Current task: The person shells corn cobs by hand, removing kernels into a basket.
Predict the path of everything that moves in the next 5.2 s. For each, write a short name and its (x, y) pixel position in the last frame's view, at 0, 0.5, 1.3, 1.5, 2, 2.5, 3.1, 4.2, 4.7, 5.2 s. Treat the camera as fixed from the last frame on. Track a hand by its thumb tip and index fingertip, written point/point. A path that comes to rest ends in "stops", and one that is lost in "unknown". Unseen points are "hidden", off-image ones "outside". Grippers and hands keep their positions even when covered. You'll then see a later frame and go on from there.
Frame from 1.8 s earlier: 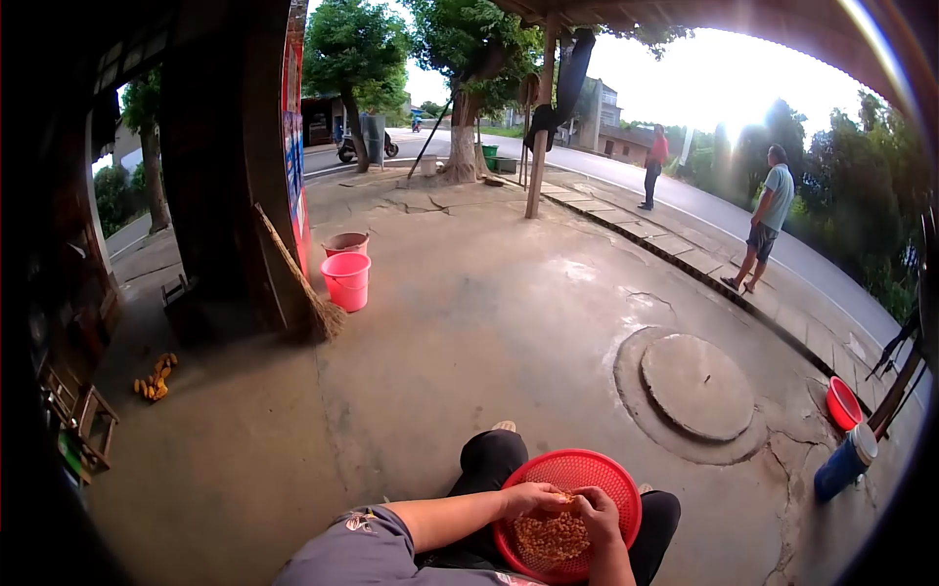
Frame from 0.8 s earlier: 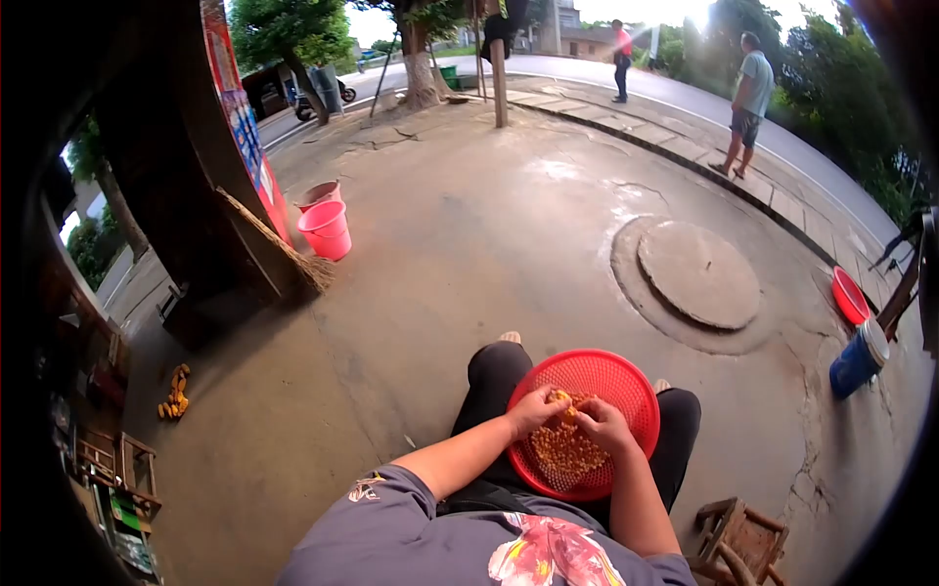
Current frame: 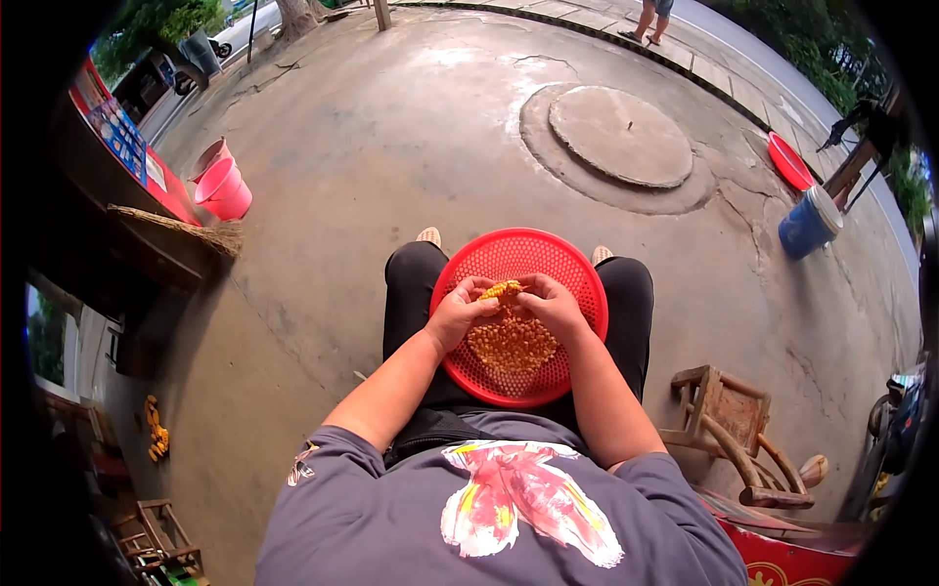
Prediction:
left hand: (494, 299)/(496, 285) (498, 309)/(501, 287) (503, 319)/(506, 288) (506, 322)/(510, 291) (507, 321)/(512, 289) (505, 322)/(510, 289) (504, 318)/(509, 289) (500, 306)/(506, 288) stops

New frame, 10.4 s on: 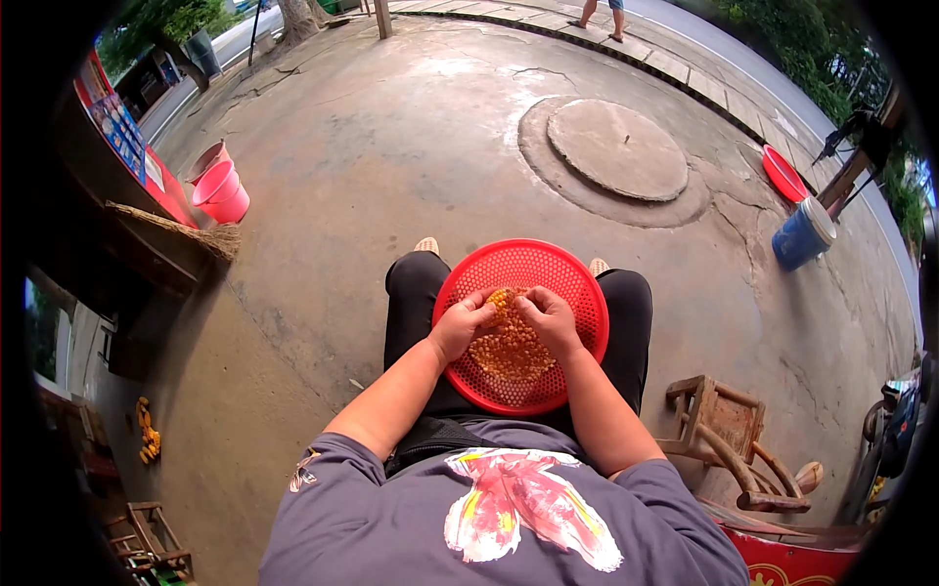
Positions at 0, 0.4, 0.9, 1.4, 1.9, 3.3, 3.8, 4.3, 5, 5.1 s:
left hand: (492, 303)/(502, 290) (499, 310)/(510, 297) (503, 317)/(510, 299) (504, 319)/(511, 300) (500, 318)/(504, 296) (505, 329)/(515, 306) (507, 329)/(515, 307) (505, 322)/(507, 296) stops

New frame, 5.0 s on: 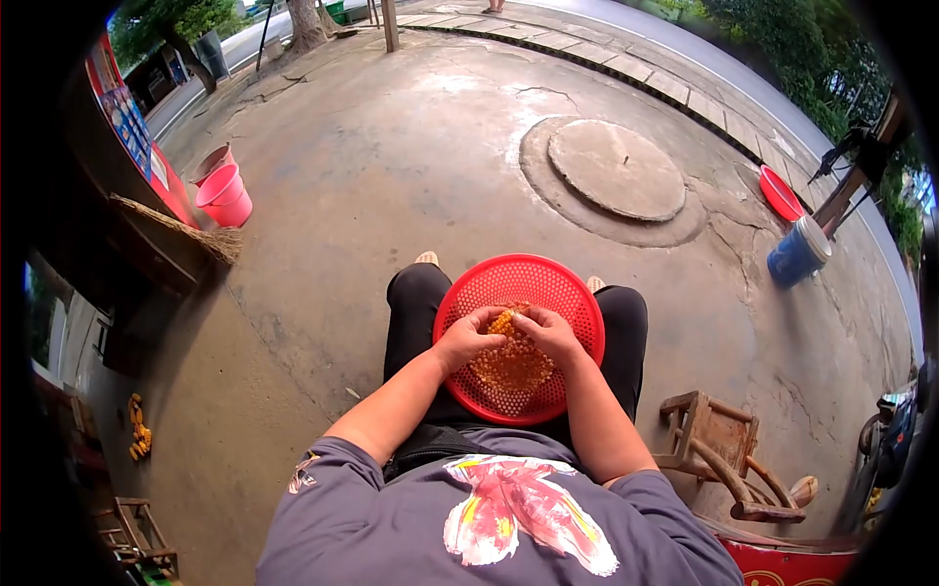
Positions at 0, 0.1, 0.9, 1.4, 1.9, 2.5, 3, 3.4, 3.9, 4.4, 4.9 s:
left hand: (506, 336)/(510, 313) (506, 337)/(510, 313) (504, 340)/(509, 319) (505, 339)/(507, 319) (505, 339)/(508, 317) (506, 335)/(509, 311) (504, 331)/(509, 316) (501, 327)/(509, 318) (501, 326)/(509, 321) (496, 318)/(503, 311) (502, 326)/(507, 314)

